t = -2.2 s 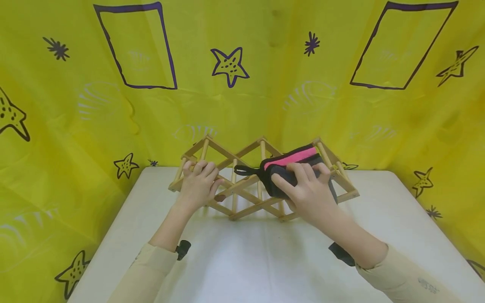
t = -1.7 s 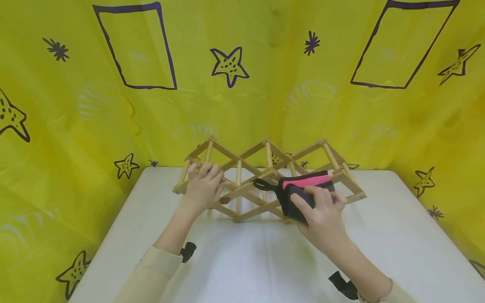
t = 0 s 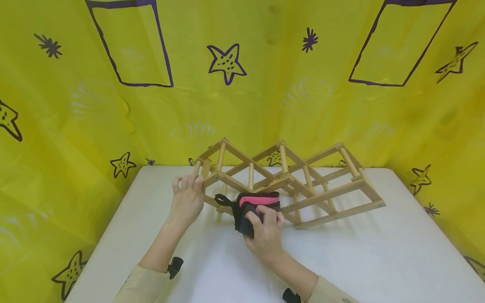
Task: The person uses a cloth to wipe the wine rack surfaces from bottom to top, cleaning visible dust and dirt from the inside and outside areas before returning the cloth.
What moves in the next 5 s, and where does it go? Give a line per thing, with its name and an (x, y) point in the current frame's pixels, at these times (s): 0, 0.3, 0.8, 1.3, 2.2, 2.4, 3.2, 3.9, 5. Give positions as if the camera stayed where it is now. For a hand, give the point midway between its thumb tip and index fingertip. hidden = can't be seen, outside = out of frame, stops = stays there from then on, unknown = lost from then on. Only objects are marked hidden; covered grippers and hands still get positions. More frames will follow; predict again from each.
black cloth with pink stripe: (257, 212) (248, 211) (245, 210) (246, 212) (240, 218) (239, 218) (240, 219) (242, 216) (245, 215)
right hand: (249, 220) (237, 216) (234, 214) (232, 210) (226, 215) (224, 217) (223, 221) (225, 219) (229, 219)

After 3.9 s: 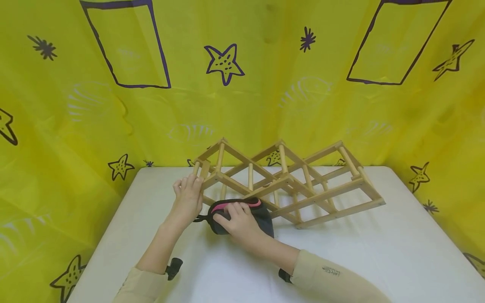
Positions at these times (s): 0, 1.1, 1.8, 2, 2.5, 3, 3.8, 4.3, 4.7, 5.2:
wooden folding wine rack: (280, 180) (279, 180) (280, 180) (280, 180) (274, 179) (265, 177) (255, 180) stops
black cloth with pink stripe: (242, 217) (245, 216) (247, 217) (248, 215) (261, 218) (288, 217) (311, 215) (320, 214) (325, 212) (332, 209)
left hand: (206, 186) (206, 186) (206, 186) (206, 186) (204, 193) (205, 203) (212, 209) (216, 179) (218, 181) (221, 185)
right hand: (225, 220) (229, 220) (230, 222) (230, 220) (246, 225) (275, 221) (298, 217) (307, 216) (311, 214) (317, 211)

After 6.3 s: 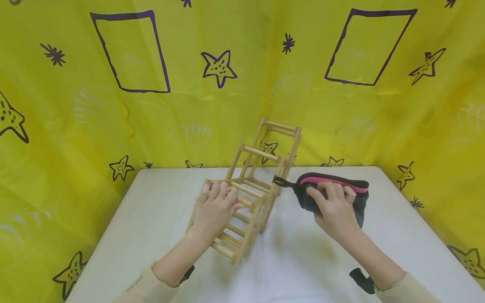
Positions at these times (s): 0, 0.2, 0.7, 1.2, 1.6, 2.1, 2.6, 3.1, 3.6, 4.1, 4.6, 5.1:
black cloth with pink stripe: (333, 196) (336, 195) (339, 194) (344, 190) (349, 188) (350, 184) (349, 184) (347, 184) (350, 184) (355, 182) (361, 178) (361, 178)
left hand: (240, 199) (248, 202) (248, 200) (245, 202) (251, 207) (265, 205) (249, 174) (244, 156) (247, 154) (244, 155) (235, 161) (240, 173)
right hand: (319, 197) (321, 197) (324, 196) (327, 191) (330, 190) (331, 187) (330, 186) (329, 186) (331, 186) (336, 183) (343, 179) unknown

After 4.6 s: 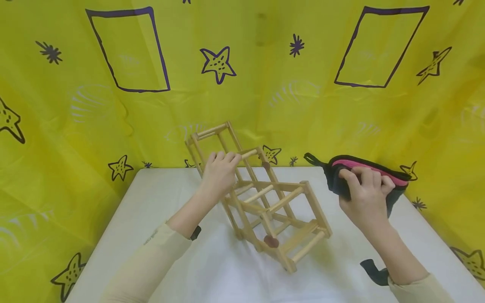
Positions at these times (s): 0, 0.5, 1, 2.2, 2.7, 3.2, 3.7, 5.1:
wooden folding wine rack: (250, 194) (247, 191) (245, 190) (233, 181) stops
black cloth with pink stripe: (366, 182) (366, 181) (366, 181) (366, 181) (363, 184) (356, 187) (335, 194) (320, 185)
left hand: (237, 163) (242, 175) (235, 185) (251, 180) (246, 178) (206, 177) (200, 182) (205, 190)

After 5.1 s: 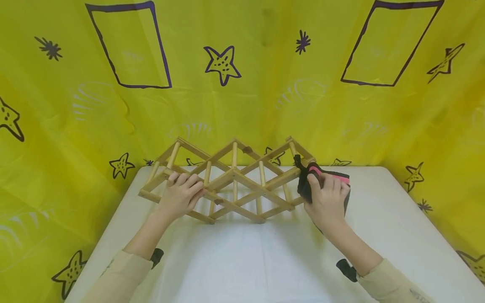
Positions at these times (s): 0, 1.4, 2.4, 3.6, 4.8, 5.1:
black cloth with pink stripe: (325, 187) (327, 193) (327, 195) (335, 207) (334, 206) (331, 203)
right hand: (313, 187) (314, 188) (315, 187) (323, 196) (322, 195) (319, 192)

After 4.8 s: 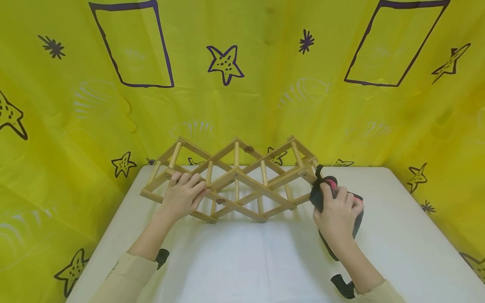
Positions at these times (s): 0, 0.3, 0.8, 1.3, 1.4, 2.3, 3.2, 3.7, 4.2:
black cloth with pink stripe: (336, 207) (333, 204) (327, 187) (310, 160) (305, 154) (270, 135) (274, 163) stops
left hand: (209, 189) (209, 189) (209, 189) (209, 189) (209, 189) (211, 198) stops
right hand: (325, 196) (322, 193) (318, 181) (305, 154) (300, 149) (258, 135) (260, 161) (254, 161) (255, 159)

